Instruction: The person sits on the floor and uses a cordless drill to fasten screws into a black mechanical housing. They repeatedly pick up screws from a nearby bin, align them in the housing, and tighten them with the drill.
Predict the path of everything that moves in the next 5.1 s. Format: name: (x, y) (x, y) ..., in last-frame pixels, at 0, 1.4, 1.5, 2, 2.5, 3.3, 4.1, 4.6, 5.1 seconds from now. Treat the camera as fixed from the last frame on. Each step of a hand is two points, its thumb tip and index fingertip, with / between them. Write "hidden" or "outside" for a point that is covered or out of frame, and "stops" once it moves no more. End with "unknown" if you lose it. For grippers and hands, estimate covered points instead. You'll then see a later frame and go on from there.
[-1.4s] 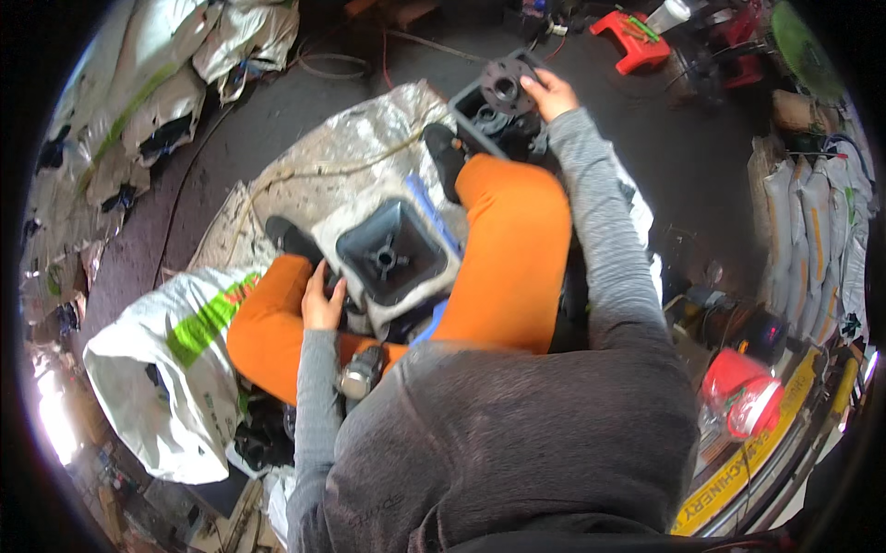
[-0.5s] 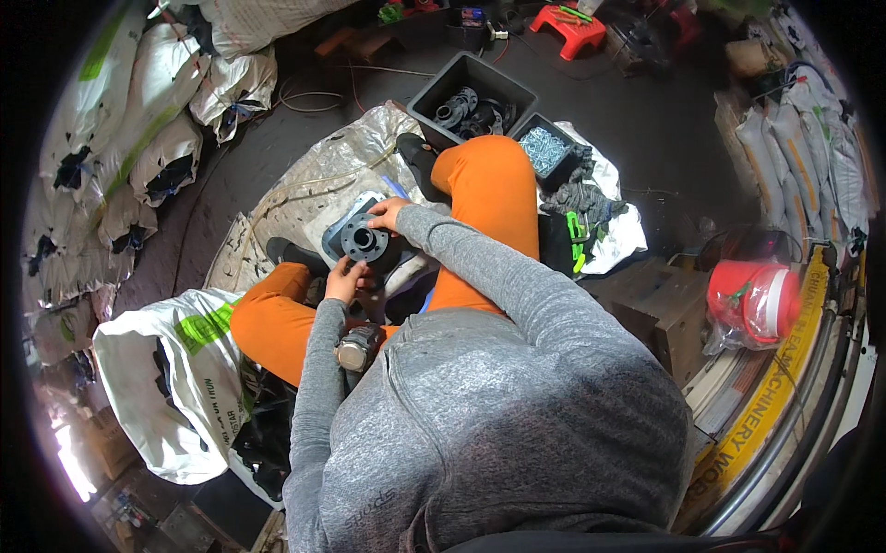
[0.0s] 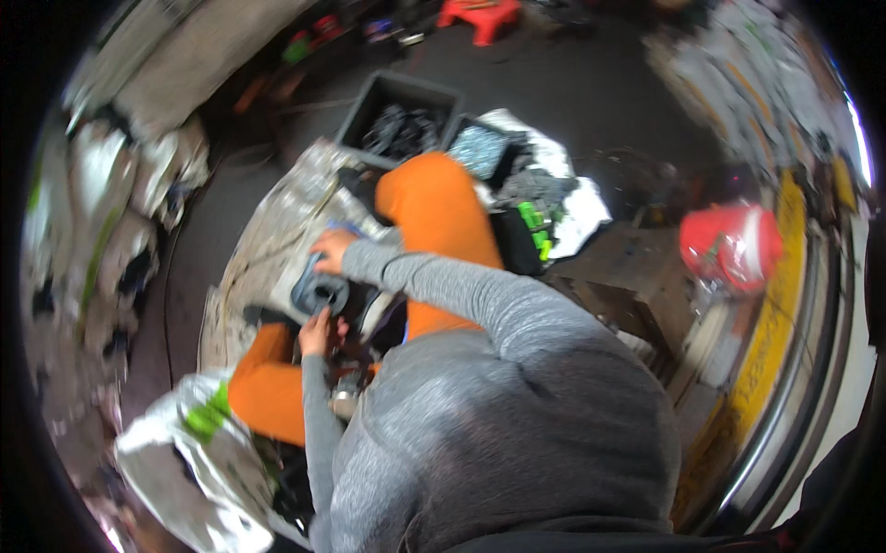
handful of silver screws: hidden hidden hidden hidden hidden (488, 136) (346, 321) (344, 322) (368, 276)
left hand: (326, 309)/(330, 317) (316, 337)/(313, 333) (316, 338)/(313, 334) (309, 331)/(308, 326) (310, 332)/(309, 327) (294, 325)/(296, 323) (341, 333)/(333, 325) (339, 342)/(329, 335) (300, 299)/(297, 297)
right hand: (316, 273)/(309, 254) (464, 156)/(458, 147) (463, 156)/(457, 147) (456, 152)/(453, 149) (468, 141)/(465, 130) (499, 118)/(499, 133) (316, 296)/(334, 315) (320, 303)/(332, 317) (354, 263)/(350, 269)

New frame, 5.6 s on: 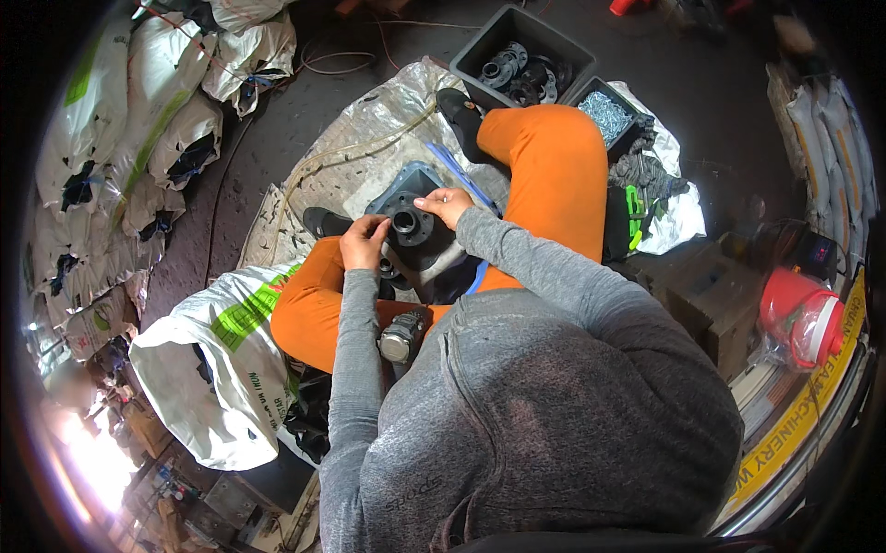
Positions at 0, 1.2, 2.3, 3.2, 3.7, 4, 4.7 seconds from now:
left hand: (385, 223)/(382, 219) (371, 224)/(380, 222) (377, 220)/(380, 219) (350, 324)/(347, 309) (408, 367)/(386, 358) (410, 360)/(387, 346) (362, 346)/(356, 314)

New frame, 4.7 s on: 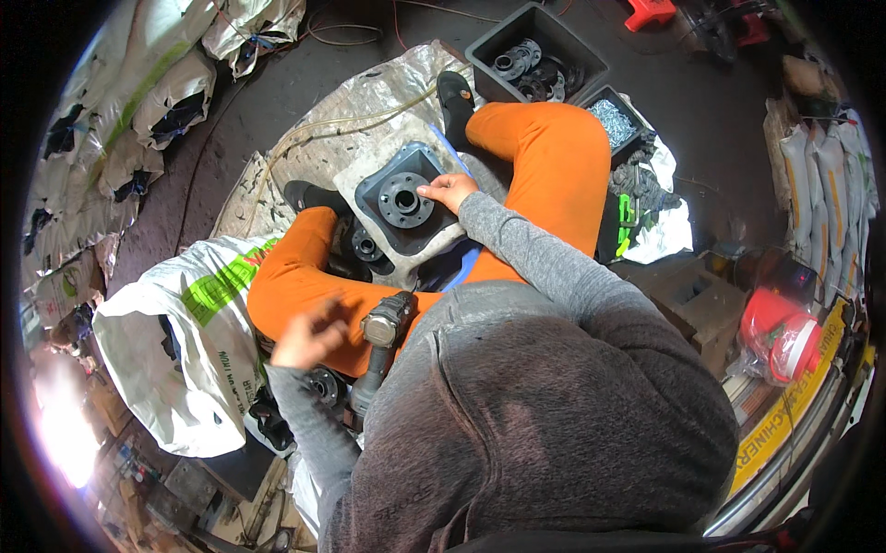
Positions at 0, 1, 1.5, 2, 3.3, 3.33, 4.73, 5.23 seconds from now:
round black flange with holes: (406, 199) (406, 204) (411, 246) (391, 215) (406, 205) stops
cordless drill: (388, 321) (388, 321) (388, 321) (388, 321) (388, 321) (388, 321) (331, 248) (344, 242)
left hand: (343, 329)/(338, 294) (401, 181)/(399, 180) (401, 226)/(392, 216) (367, 204)/(376, 205) (376, 206)/(387, 203) (376, 204)/(387, 201) (354, 272)/(340, 258) (363, 262)/(348, 250)
right hand: (418, 193)/(429, 193) (415, 194)/(428, 196) (416, 230)/(428, 232) (404, 212)/(410, 207) (411, 195)/(426, 195) stops

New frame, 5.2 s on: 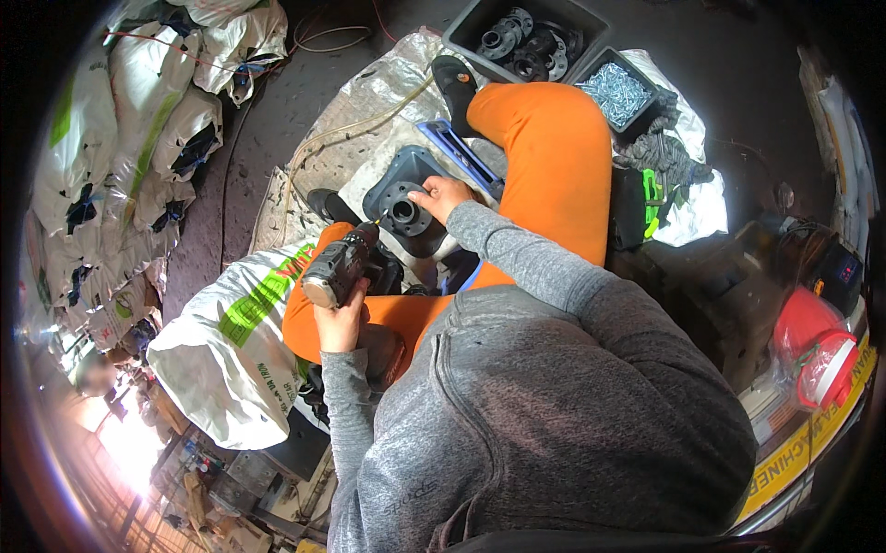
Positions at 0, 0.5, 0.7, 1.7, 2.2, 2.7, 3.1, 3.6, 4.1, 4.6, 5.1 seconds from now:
cordless drill: (341, 267) (345, 269) (348, 258) (342, 242) (351, 327) (366, 334) (365, 330) (356, 330) (352, 330) (350, 335) (375, 335)
handful of silver screws: hidden hidden hidden hidden (471, 235) (467, 247) (465, 250) (461, 247) (460, 247) stops
left hand: (363, 281)/(349, 271) (368, 287)/(352, 271) (362, 278)/(347, 259) (356, 265)/(347, 254) (375, 346)/(365, 328) (391, 347)/(379, 323) (387, 348)/(377, 328) (376, 349)/(367, 330) (374, 346)/(364, 325) (373, 351)/(356, 314) (385, 351)/(364, 306)
right hand: (411, 199)/(426, 192) (411, 200)/(427, 194) (411, 200)/(427, 194) (410, 200)/(426, 194) (449, 219)/(435, 218) (447, 241)/(427, 229) (438, 242)/(422, 232) (432, 240)/(414, 233) stops

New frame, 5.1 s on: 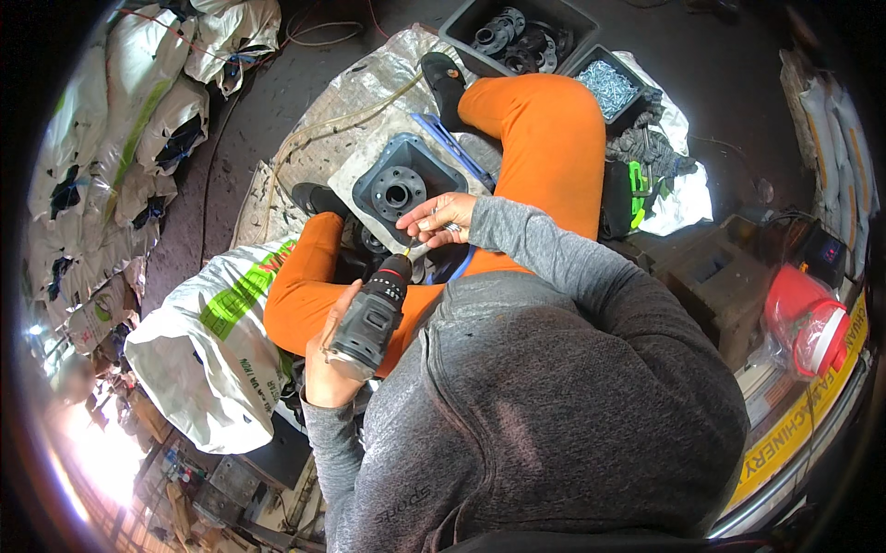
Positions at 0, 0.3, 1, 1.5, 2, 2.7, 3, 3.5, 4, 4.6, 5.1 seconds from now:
cordless drill: (371, 317) (359, 311) (350, 260) (360, 258) (358, 255) (365, 290) (365, 289) (363, 290) (351, 292) (348, 290) (345, 297)
left hand: (380, 335)/(359, 287) (374, 333)/(353, 283) (361, 282)/(352, 261) (370, 280)/(361, 255) (374, 282)/(356, 255) (389, 310)/(375, 288) (391, 310)/(378, 288) (391, 315)/(378, 291) (378, 316)/(368, 299) (375, 317)/(365, 297) (367, 326)/(354, 288)
right hand: (418, 226)/(402, 224) (418, 213)/(401, 214) (404, 180)/(411, 183) (402, 187)/(413, 194) (399, 185)/(411, 189) (432, 197)/(417, 200) (429, 199)/(412, 210) (427, 202)/(404, 218) (427, 195)/(410, 216) (424, 206)/(416, 218) (422, 223)/(418, 226)

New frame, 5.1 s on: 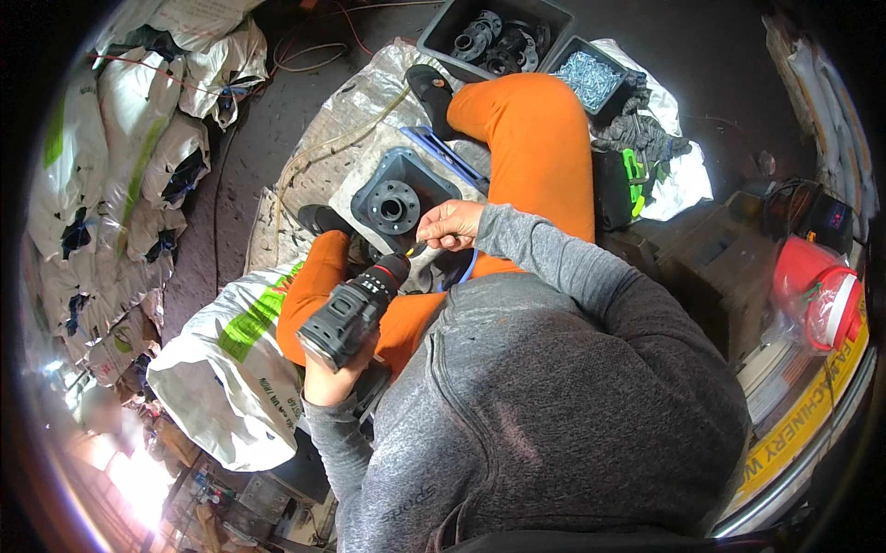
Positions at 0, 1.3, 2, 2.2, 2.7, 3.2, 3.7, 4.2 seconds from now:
cordless drill: (350, 312) (347, 226) (340, 269) (351, 294) (360, 308) (347, 314) (352, 311) (382, 310)
handful of silver screws: hidden hidden (436, 199) (447, 223) (442, 230) (446, 241) stops
left hand: (373, 338)/(358, 303) (358, 251)/(343, 236) (362, 290)/(355, 273) (379, 314)/(370, 300) (385, 330)/(376, 311) (377, 337)/(361, 318) (379, 335)/(367, 314) (388, 325)/(374, 283)
right hand: (420, 234)/(417, 237) (404, 209)/(411, 208) (418, 182)/(413, 190) (427, 195)/(408, 221) (423, 215)/(402, 224) (421, 226)/(413, 233) stops

